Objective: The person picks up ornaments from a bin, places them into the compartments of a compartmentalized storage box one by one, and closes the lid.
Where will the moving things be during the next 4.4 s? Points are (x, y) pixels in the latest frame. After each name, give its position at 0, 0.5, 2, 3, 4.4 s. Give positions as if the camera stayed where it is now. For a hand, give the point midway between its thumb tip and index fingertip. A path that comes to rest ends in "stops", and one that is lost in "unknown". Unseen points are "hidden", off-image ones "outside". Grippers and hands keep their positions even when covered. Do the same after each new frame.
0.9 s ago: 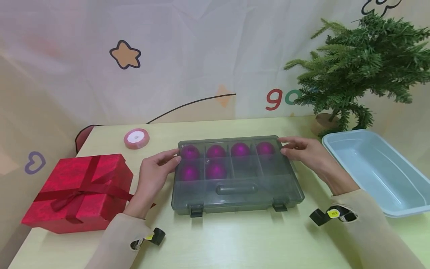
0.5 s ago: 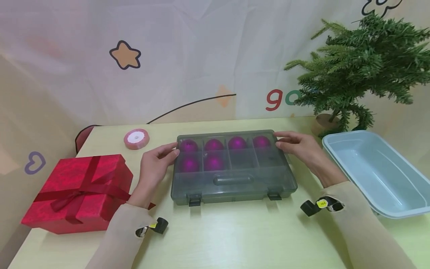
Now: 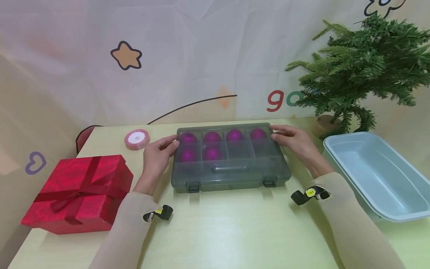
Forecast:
gray compartment storage box with purple ornaments: (229, 156) (228, 150) (230, 146) (228, 141) (227, 138)
right hand: (269, 131) (268, 127) (275, 132) (275, 138) (273, 144)

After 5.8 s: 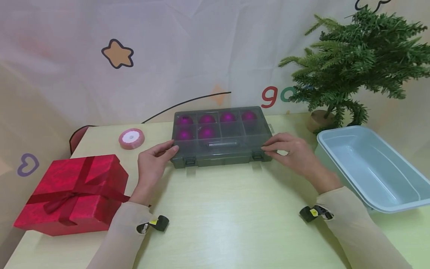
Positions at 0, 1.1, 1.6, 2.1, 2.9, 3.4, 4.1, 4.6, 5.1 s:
left hand: (180, 144) (180, 144) (180, 144) (180, 144) (180, 144) (181, 146) (188, 159) (188, 160) unknown
right hand: (264, 152) (261, 153) (260, 152) (262, 151) (267, 142) stops

